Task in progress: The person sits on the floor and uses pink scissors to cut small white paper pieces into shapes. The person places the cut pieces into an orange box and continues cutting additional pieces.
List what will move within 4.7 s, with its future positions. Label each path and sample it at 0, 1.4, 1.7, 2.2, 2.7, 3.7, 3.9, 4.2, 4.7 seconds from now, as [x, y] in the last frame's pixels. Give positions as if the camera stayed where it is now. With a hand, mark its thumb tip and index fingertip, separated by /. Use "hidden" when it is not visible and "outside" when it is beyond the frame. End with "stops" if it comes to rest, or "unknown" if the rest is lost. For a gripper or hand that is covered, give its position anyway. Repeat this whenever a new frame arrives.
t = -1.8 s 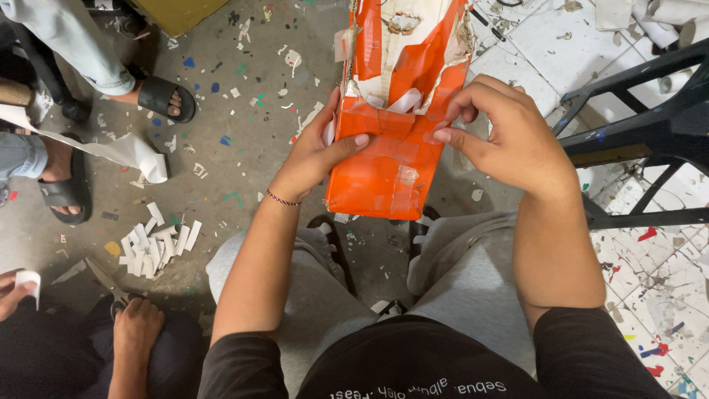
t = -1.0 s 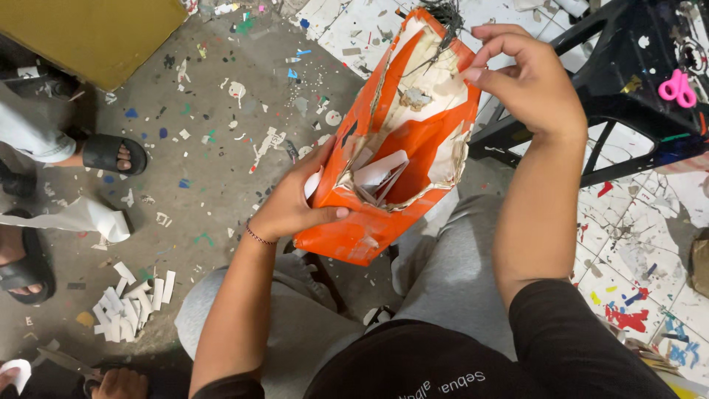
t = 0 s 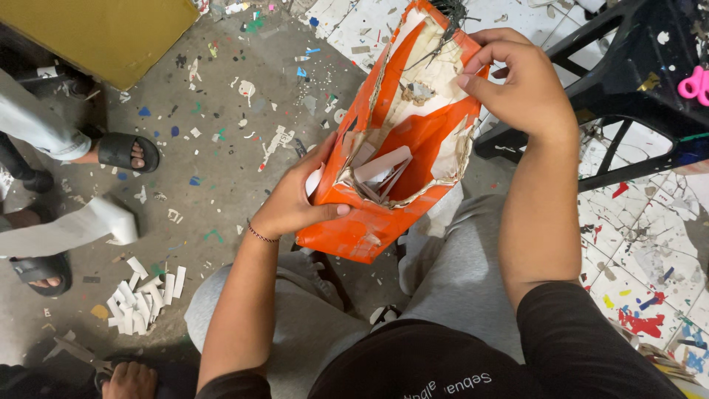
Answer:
orange cardboard box: [393, 144] [372, 130] [360, 128] [359, 131] [357, 129] [360, 124] stops
white paper piece: [314, 181] [304, 168] [298, 164] [298, 165] [296, 164] [289, 170] stops
left hand: [348, 213]/[333, 132] [343, 183]/[312, 118] [335, 172]/[309, 120] [333, 173]/[309, 121] [331, 172]/[306, 120] [324, 182]/[303, 116] [326, 183]/[300, 116] [328, 186]/[298, 119] [327, 189]/[293, 123]
right hand: [464, 80]/[472, 74] [440, 125]/[447, 118] [431, 142]/[435, 137] [413, 138]/[417, 132] [407, 144]/[414, 124] [395, 162]/[424, 40] [392, 161]/[420, 46] [398, 152]/[416, 67] [406, 153]/[416, 77]

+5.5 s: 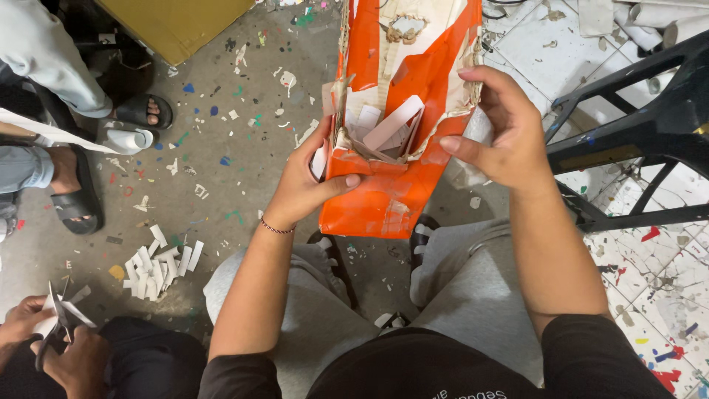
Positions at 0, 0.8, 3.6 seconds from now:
orange cardboard box: [399, 120] [390, 120] [417, 143]
white paper piece: [318, 162] [319, 160] [334, 160]
left hand: [355, 181]/[330, 115] [353, 171]/[329, 108] [357, 179]/[362, 135]
right hand: [442, 143]/[464, 80] [429, 160]/[451, 61] [494, 113]/[509, 96]

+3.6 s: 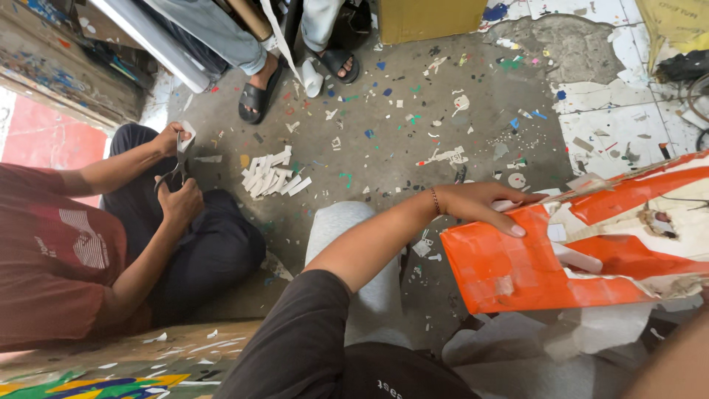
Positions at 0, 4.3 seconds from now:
orange cardboard box: [582, 244] [401, 194]
white paper piece: [504, 205] [548, 208]
left hand: [518, 234]/[543, 202] [549, 195]/[560, 185]
right hand: [686, 275]/outside outside

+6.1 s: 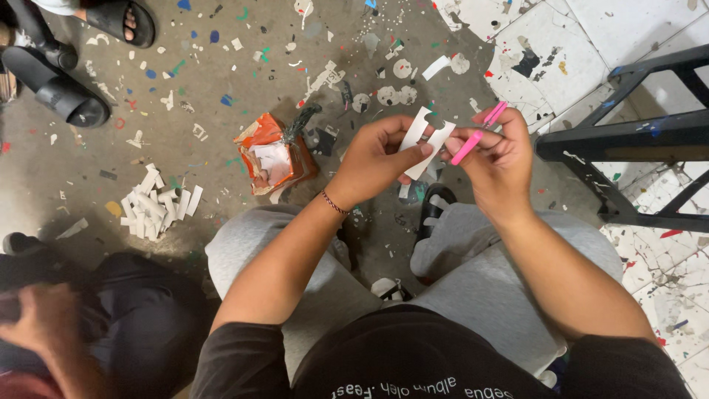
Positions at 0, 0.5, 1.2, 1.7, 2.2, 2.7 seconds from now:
pink scissors: [477, 132] [477, 128] [461, 125] [442, 117] [423, 120] [343, 85]
white paper piece: [425, 144] [422, 143] [411, 136] [402, 141] [388, 130] [324, 98]
left hand: [428, 149]/[432, 134] [427, 148]/[429, 134] [422, 148]/[419, 128] [412, 155]/[415, 131] [398, 144]/[392, 116] [336, 112]/[329, 98]
right hand: [455, 146]/[480, 121] [454, 149]/[482, 120] [448, 149]/[471, 119] [431, 146]/[441, 137] [429, 133]/[426, 128] [355, 114]/[355, 77]

